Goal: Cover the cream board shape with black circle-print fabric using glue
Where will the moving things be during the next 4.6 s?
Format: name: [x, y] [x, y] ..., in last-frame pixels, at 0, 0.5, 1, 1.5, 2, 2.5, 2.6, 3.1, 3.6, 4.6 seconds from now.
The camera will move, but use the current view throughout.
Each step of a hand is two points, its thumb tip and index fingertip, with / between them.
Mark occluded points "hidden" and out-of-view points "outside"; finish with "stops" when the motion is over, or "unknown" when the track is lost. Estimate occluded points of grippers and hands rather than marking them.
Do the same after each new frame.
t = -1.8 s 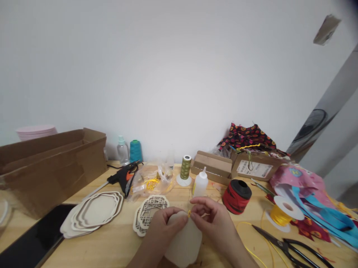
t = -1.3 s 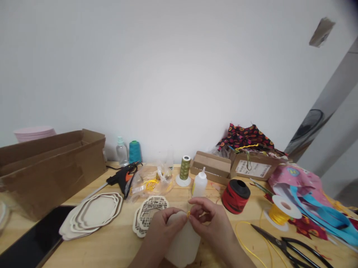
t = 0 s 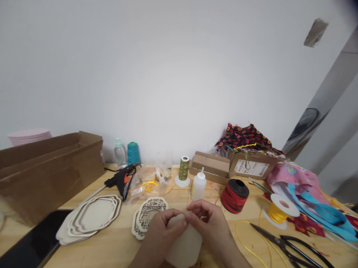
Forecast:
cream scalloped board: [183, 241] [183, 240] [181, 239] [182, 238] [186, 240] [185, 222] [175, 209] [178, 217] [176, 217] [183, 238]
short yellow cord loop: [186, 214] [185, 212] [186, 212] [185, 211] [187, 213] [186, 197] [176, 188] [178, 196] [176, 197] [177, 194]
short yellow cord loop: hidden hidden hidden hidden hidden [215, 231] [215, 231] [215, 231] [203, 234] [159, 239]
left hand: [190, 218]/[189, 223] [189, 215]/[188, 220] [187, 215]/[186, 220] [186, 216]/[184, 215] [173, 201]/[177, 209] [179, 215]/[186, 211] [171, 206]/[177, 201] [175, 208]/[179, 204] [177, 220]/[176, 198] [184, 219]/[182, 226]
right hand: [184, 215]/[186, 212] [185, 210]/[185, 210] [187, 210]/[186, 214] [188, 211]/[186, 216] [190, 211]/[189, 214] [207, 190]/[203, 205] [213, 187]/[211, 203] [218, 208]/[214, 213] [215, 224]/[211, 229] [190, 219]/[181, 219]

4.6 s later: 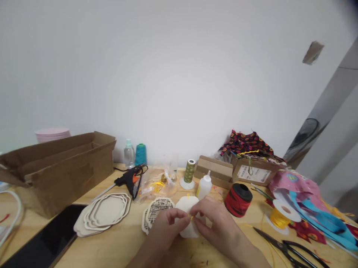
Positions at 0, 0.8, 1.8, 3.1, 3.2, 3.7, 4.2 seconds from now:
cream scalloped board: [188, 217] [188, 217] [188, 217] [188, 217] [188, 217] [194, 228] [194, 223]
short yellow cord loop: [188, 195] [188, 195] hidden hidden hidden hidden [196, 200]
short yellow cord loop: [192, 218] [189, 208] [199, 222] hidden hidden hidden [203, 213]
left hand: [194, 216]/[192, 223] [190, 209]/[190, 217] [194, 228]/[197, 233] [195, 228]/[200, 231] [195, 227]/[199, 228] [197, 222]/[200, 223] [195, 217]/[197, 222]
right hand: [199, 217]/[191, 217] [196, 217]/[193, 217] [198, 227]/[192, 228] [199, 224]/[197, 230] [200, 222]/[197, 228] [199, 216]/[197, 222] [204, 209]/[198, 205]

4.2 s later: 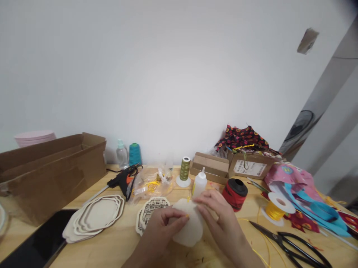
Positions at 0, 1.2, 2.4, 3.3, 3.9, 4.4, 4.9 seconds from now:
cream scalloped board: [187, 223] [194, 202] stops
short yellow cord loop: [189, 199] [200, 185] stops
left hand: [189, 217]/[191, 221] [187, 217]/[184, 226] [189, 218]/[188, 228] [191, 219]/[189, 233] [188, 218]/[185, 233] stops
right hand: [197, 208]/[192, 203] [204, 195]/[204, 202] [187, 211]/[197, 190] [190, 213]/[197, 190] [189, 216]/[195, 191] [189, 214]/[195, 191] [190, 211]/[197, 191]

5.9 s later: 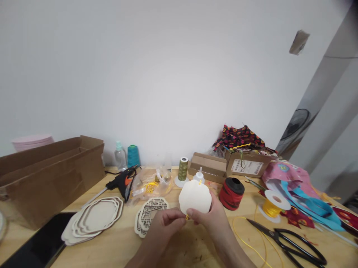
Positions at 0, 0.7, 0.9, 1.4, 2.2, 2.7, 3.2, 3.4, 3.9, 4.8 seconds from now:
left hand: [189, 219]/[193, 221] [187, 213]/[185, 225] [180, 208]/[177, 222] [188, 213]/[186, 224] [175, 202]/[169, 221] [188, 214]/[188, 209] [188, 214]/[188, 210] [188, 214]/[188, 210] [187, 213]/[186, 206] [181, 208]/[182, 207]
right hand: [188, 209]/[196, 190] [190, 208]/[198, 189] [190, 206]/[198, 188] [188, 209]/[197, 190] [190, 206]/[199, 186] [188, 206]/[193, 192] [186, 211]/[194, 192] [186, 212]/[195, 190] [187, 207]/[193, 189] [190, 202]/[190, 191]

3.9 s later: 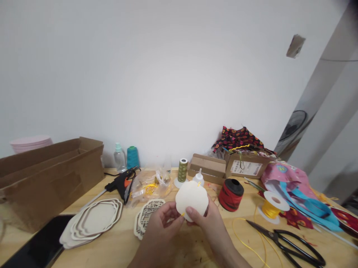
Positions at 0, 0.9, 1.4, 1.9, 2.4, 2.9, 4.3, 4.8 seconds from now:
cream scalloped board: [192, 201] [189, 205] [182, 228] [183, 231] [183, 232] [183, 231] [183, 232] [185, 229]
short yellow cord loop: [199, 185] [194, 187] [180, 204] [178, 207] [178, 209] [179, 208] [179, 207] [182, 204]
short yellow cord loop: [183, 216] [182, 224] [183, 253] [187, 257] stops
left hand: [186, 215]/[186, 208] [181, 210]/[182, 209] [178, 205]/[180, 201] [181, 210]/[181, 210] [180, 210]/[179, 212] [181, 208]/[182, 209] [181, 210]/[180, 209] [179, 207]/[181, 203]
right hand: [186, 208]/[193, 191] [190, 203]/[190, 193] [184, 214]/[184, 217] [184, 217]/[183, 216] [183, 219]/[181, 217] [184, 218]/[182, 216] [183, 218]/[182, 217] [185, 214]/[184, 214]

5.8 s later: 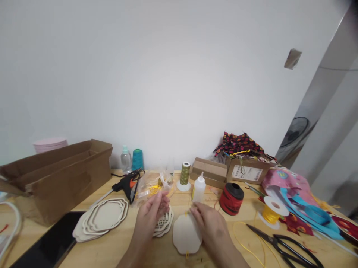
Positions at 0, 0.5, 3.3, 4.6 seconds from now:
left hand: [163, 192]/[167, 193] [174, 206]/[175, 210] [178, 262]/[188, 242] [183, 267]/[186, 242]
right hand: [193, 207]/[190, 210] [197, 203]/[198, 218] [189, 257]/[189, 240] [198, 259]/[190, 250]

